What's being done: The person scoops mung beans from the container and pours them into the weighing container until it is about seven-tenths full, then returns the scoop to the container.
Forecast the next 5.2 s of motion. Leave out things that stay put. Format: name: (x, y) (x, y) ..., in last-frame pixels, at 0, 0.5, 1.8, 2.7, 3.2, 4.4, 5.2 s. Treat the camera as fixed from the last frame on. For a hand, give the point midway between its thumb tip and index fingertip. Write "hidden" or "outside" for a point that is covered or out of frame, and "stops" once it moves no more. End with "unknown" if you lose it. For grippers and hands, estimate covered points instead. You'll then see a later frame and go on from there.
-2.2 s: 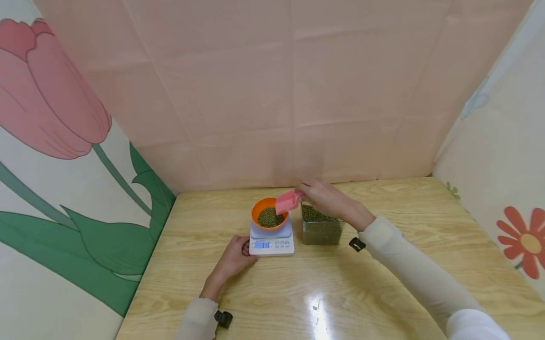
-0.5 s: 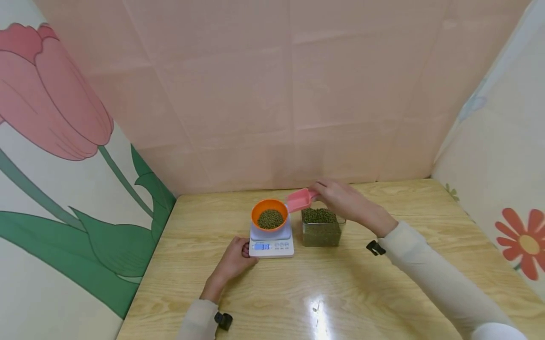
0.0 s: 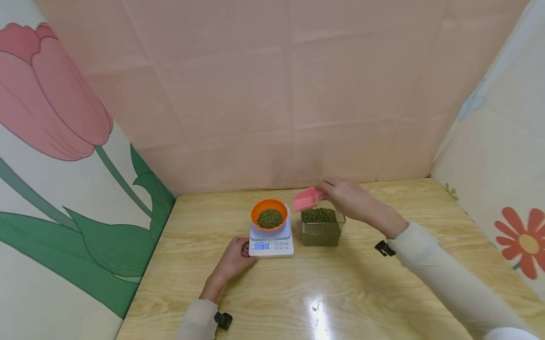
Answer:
pink plastic scoop: (307, 198) (314, 197) (323, 206) (320, 208) stops
right hand: (328, 195) (336, 193) (343, 202) (338, 204) (335, 205) (331, 206) (331, 205)

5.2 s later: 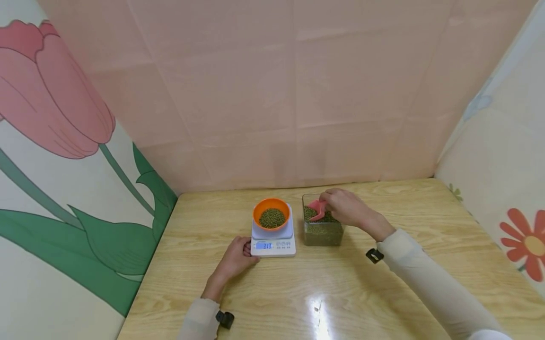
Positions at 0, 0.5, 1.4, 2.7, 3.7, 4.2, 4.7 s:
right hand: (334, 205) (336, 204) (338, 204) (342, 202) (346, 199) stops

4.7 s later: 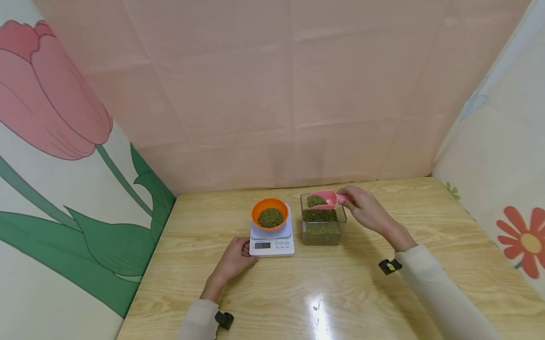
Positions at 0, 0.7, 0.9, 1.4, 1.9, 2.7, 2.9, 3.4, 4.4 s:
pink plastic scoop: (324, 200) (317, 196) (313, 195) (303, 195) (297, 195) (291, 197) (290, 198) (288, 199) (286, 202)
right hand: (348, 198) (340, 193) (336, 193) (325, 192) (319, 192) (312, 194) (312, 196) (310, 197) (306, 199)

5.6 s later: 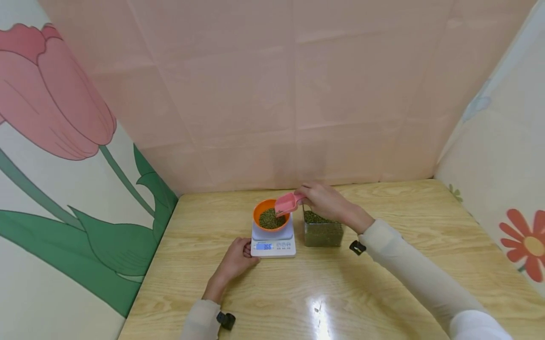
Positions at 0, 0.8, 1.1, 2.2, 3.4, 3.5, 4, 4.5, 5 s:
pink plastic scoop: (287, 203) (288, 204) (289, 204) (294, 202) (309, 198) (311, 198) (319, 197) (326, 200) (330, 205)
right hand: (307, 200) (308, 200) (309, 201) (315, 197) (330, 194) (332, 194) (340, 193) (347, 196) (350, 199)

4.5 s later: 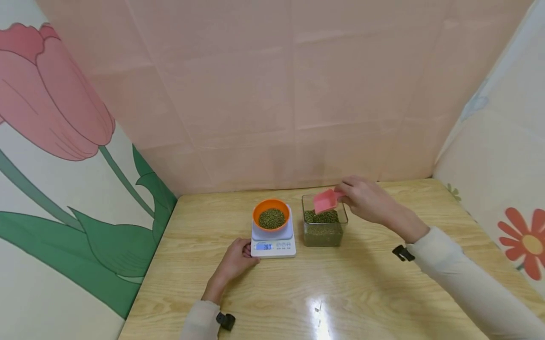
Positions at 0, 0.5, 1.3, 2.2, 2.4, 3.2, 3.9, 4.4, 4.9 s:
pink plastic scoop: (326, 200) (330, 205) (332, 209) (326, 212) (325, 211) (323, 213) stops
right hand: (347, 196) (350, 199) (347, 205) (342, 208) (342, 208) (338, 210) (337, 211) stops

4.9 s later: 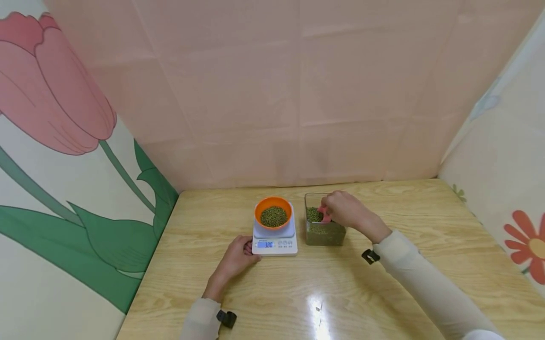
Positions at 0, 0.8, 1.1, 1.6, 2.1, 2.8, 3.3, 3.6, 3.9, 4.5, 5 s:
right hand: (336, 212) (335, 212) (334, 212) (334, 210) (336, 207) (337, 205) (338, 206) (339, 205) (339, 204) stops

